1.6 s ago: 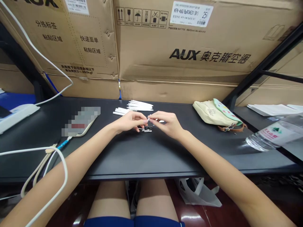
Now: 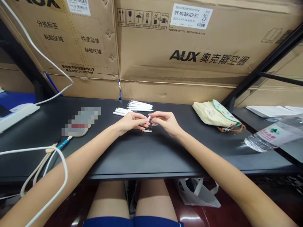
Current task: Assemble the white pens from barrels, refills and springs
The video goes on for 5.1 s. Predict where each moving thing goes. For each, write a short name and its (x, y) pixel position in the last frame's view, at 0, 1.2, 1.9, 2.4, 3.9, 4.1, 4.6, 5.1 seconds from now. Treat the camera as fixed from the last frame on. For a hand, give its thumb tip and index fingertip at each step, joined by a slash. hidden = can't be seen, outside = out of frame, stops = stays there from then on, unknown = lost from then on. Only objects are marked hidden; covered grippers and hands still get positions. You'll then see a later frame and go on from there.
white pen barrel: hidden (124, 115) (146, 122) (146, 123) (146, 120) (146, 120) (145, 119) (140, 116)
small grey pen clicker: (149, 120) (155, 112) (157, 111) (149, 115) (146, 131) (146, 130) (144, 129) (138, 125)
small white pen plunger: (150, 118) (156, 110) (158, 109) (150, 113) hidden hidden hidden hidden
left hand: (151, 122)/(149, 123) (126, 117)/(125, 115) (152, 118)/(151, 120) (153, 118)/(154, 119) (151, 114)/(153, 114) (152, 114)/(153, 113) (150, 111)/(152, 111) (144, 108)/(145, 108)
right hand: (151, 120)/(148, 117) (155, 112)/(156, 111) (160, 108)/(160, 106) (154, 118)/(149, 116) (146, 135)/(146, 105) (147, 132)/(147, 105) (150, 124)/(149, 104) (143, 123)/(143, 126)

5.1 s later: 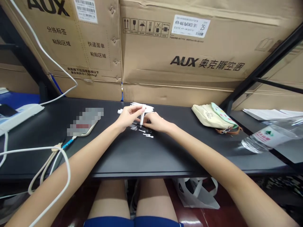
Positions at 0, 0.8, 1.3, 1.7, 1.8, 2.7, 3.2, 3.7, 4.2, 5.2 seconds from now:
white pen barrel: (143, 117) (148, 133) (149, 131) (150, 130) (150, 130) (141, 116) (149, 125) (155, 122) stops
black ink refill: (147, 124) (164, 112) (162, 114) (158, 117) (158, 117) (147, 123) hidden hidden hidden hidden
small grey pen clicker: (141, 126) (142, 143) (144, 140) (144, 139) (145, 139) hidden hidden hidden hidden hidden
left hand: (147, 110)/(147, 109) (155, 129)/(153, 132) (156, 127)/(155, 128) (158, 124)/(158, 126) (158, 125)/(158, 126) (144, 109)/(143, 104) (156, 120)/(149, 119) (156, 133)/(161, 124) (152, 131)/(159, 123) (153, 134)/(159, 121)
right hand: (144, 124)/(145, 127) (169, 101)/(167, 109) (164, 106)/(162, 113) (157, 112)/(157, 118) (157, 112)/(157, 118) (150, 124)/(150, 124) (152, 116)/(150, 114) (157, 112)/(154, 112) (158, 112)/(158, 111) (158, 112)/(159, 111)

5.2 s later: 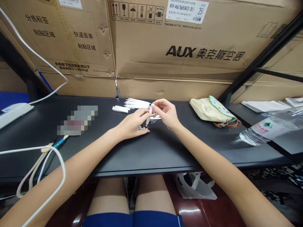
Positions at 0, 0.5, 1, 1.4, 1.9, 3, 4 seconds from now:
white pen barrel: (149, 116) (137, 104) (136, 106) (143, 117) (143, 121) (141, 129) (139, 127)
black ink refill: hidden (144, 120) (152, 101) (158, 103) (152, 113) (151, 120) (148, 117)
left hand: (148, 130)/(154, 117) (141, 108)/(138, 106) (140, 108)/(138, 101) (149, 117)/(149, 113) (151, 121)/(152, 117) (153, 123)/(149, 126) (150, 120)/(151, 115)
right hand: (152, 107)/(154, 107) (148, 114)/(149, 113) (152, 106)/(154, 108) (167, 93)/(164, 99) (154, 104)/(153, 110) (156, 119)/(155, 117) (156, 107)/(159, 106)

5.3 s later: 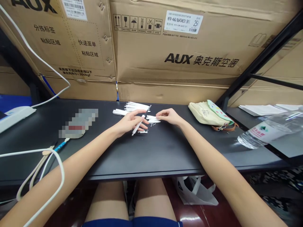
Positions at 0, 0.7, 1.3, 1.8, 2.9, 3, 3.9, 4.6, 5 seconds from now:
black ink refill: (145, 115) (146, 118) (147, 121) (147, 122) hidden hidden hidden hidden hidden
white pen front section: (153, 117) (160, 107) (159, 109) (160, 108) (149, 114) (149, 113) (151, 116) stops
small metal spring: (150, 107) (152, 112) (152, 115) hidden hidden hidden hidden hidden hidden
left hand: (146, 118)/(147, 112) (149, 122)/(149, 117) (150, 123)/(150, 119) (150, 124)/(150, 119) stops
right hand: (156, 118)/(156, 118) (165, 101)/(165, 104) (162, 101)/(164, 106) (163, 102)/(163, 106) (154, 109)/(153, 109) (154, 109)/(153, 109) (154, 113)/(154, 114) (154, 113)/(156, 116) (155, 114)/(153, 114)

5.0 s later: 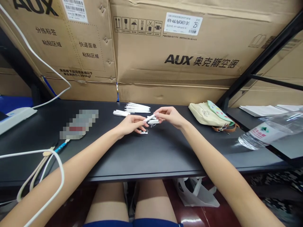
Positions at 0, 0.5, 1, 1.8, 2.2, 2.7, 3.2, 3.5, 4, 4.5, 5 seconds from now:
white pen barrel: (141, 123) (141, 123) (141, 123) (141, 123) (141, 123) (137, 114) (140, 120) (140, 119) (140, 118) (129, 109) (132, 111)
white pen front section: (151, 117) (151, 118) (151, 118) (151, 117) (151, 117) (152, 111) (133, 112) (133, 111) (132, 111) (145, 110) (144, 112)
left hand: (150, 122)/(149, 122) (150, 123)/(149, 122) (150, 123)/(150, 122) (150, 122)/(150, 123) (151, 122)/(151, 123) (144, 113)/(140, 113) (131, 108)/(128, 105) (131, 106)/(127, 104) (129, 106)/(126, 104) (119, 107)/(120, 105) (130, 109)/(131, 109)
right hand: (155, 115)/(154, 115) (155, 116)/(154, 116) (154, 116)/(155, 118) (154, 114)/(155, 117) (154, 113)/(156, 118) (156, 107)/(158, 112) (141, 126)/(143, 128) (141, 125)/(143, 127) (142, 124)/(143, 125) (151, 108)/(151, 109) (149, 107)/(148, 107)

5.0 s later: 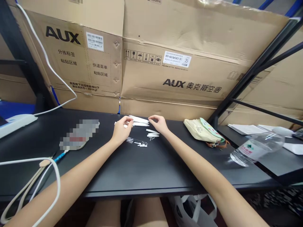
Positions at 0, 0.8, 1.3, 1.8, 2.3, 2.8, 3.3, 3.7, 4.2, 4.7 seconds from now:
small grey pen clicker: hidden (132, 140) (133, 139) (133, 140) (132, 140) (142, 137) (143, 137) (145, 143) (146, 138) (151, 130)
small white pen plunger: hidden (144, 146) (145, 147) (145, 147) (145, 147) (147, 133) (147, 135) (147, 140) (147, 137) (152, 129)
left hand: (133, 122)/(134, 122) (132, 142)/(130, 141) (134, 141)/(130, 141) (113, 128)/(103, 119) (135, 142)/(131, 142) (144, 139)/(141, 141) (145, 138)/(143, 141) (145, 144)/(144, 146) (147, 140)/(141, 140) (125, 130)/(124, 130)
right hand: (150, 120)/(149, 121) (146, 150)/(149, 151) (147, 149)/(149, 150) (147, 149)/(150, 150) (147, 148)/(149, 150) (150, 135)/(149, 137) (151, 135)/(148, 136) (149, 139)/(148, 141) (147, 138)/(147, 136) (153, 130)/(154, 130)

